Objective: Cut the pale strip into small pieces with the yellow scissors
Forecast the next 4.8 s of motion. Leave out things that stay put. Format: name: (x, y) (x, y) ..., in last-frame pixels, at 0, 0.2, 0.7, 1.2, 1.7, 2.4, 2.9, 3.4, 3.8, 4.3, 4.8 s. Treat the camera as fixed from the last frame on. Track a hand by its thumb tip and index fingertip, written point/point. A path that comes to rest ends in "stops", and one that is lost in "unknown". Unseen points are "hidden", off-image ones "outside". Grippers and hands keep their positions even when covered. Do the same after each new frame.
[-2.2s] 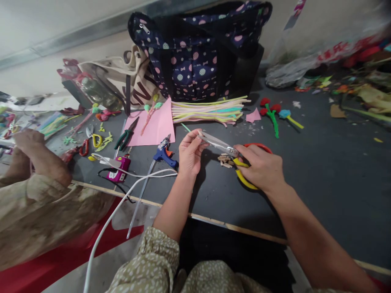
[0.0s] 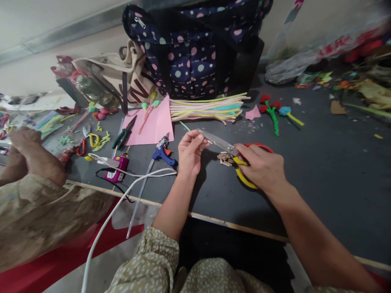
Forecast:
yellow and red handled scissors: (236, 151) (236, 151) (239, 148) (237, 150) (236, 151) (243, 144) (238, 149) (237, 150) stops
right hand: (242, 157)/(235, 148) (243, 156)/(236, 148) (243, 156)/(237, 144) (244, 155)/(235, 145) (244, 155)/(235, 148) (248, 153)/(242, 142) (245, 154)/(237, 144) (244, 156)/(235, 146) stops

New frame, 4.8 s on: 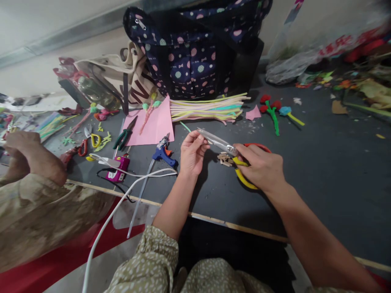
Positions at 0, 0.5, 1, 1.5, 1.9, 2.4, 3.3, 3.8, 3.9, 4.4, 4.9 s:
yellow and red handled scissors: (235, 151) (235, 152) (236, 150) (235, 151) (236, 151) (237, 151) (238, 151) (243, 145) (242, 145) (239, 150) (239, 150)
right hand: (242, 156)/(234, 147) (242, 157)/(234, 149) (244, 156)/(236, 148) (242, 156)/(235, 149) (242, 156)/(235, 148) (243, 156)/(236, 146) (243, 156)/(236, 147) (245, 155)/(242, 142) (246, 155)/(242, 144) (247, 155)/(238, 145) (245, 155)/(238, 145)

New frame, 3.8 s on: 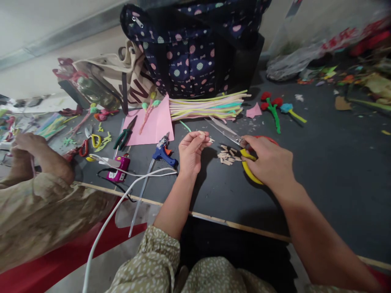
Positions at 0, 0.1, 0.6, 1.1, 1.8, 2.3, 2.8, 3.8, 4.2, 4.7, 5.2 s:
yellow and red handled scissors: (243, 143) (243, 143) (240, 148) (240, 148) (238, 149) (238, 149) (238, 150) (237, 150) (237, 150) (245, 143) (239, 148)
right hand: (246, 154)/(242, 141) (247, 153)/(242, 142) (247, 154)/(239, 144) (245, 154)/(238, 144) (245, 153)/(237, 144) (244, 153)/(236, 143) (243, 154)/(236, 143) (243, 156)/(235, 147) (244, 155)/(235, 147) (245, 155)/(241, 140) (246, 154)/(239, 145)

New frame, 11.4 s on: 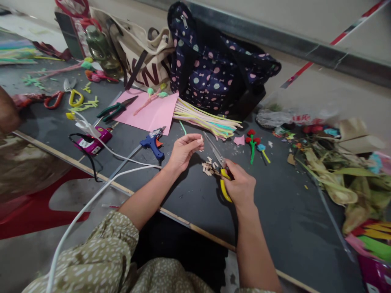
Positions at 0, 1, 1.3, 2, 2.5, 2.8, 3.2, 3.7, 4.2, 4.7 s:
yellow and red handled scissors: (224, 164) (221, 164) (221, 164) (220, 164) (232, 161) (235, 160) (236, 161) (237, 161) (236, 162) (234, 162)
small pale strip: (202, 138) (199, 137) (199, 136) (200, 136) (199, 139) (200, 147) (202, 149) (203, 150) hidden hidden
left hand: (202, 141)/(200, 137) (200, 140)/(199, 134) (200, 140)/(199, 135) (200, 140)/(199, 135) (200, 142)/(197, 133) (199, 148)/(202, 140) (199, 153)/(205, 144) (198, 140)/(199, 143) (207, 156)/(211, 158) (210, 159)/(212, 161)
right hand: (226, 171)/(223, 160) (223, 170)/(222, 159) (223, 170)/(222, 160) (223, 171)/(221, 160) (231, 169)/(232, 158) stops

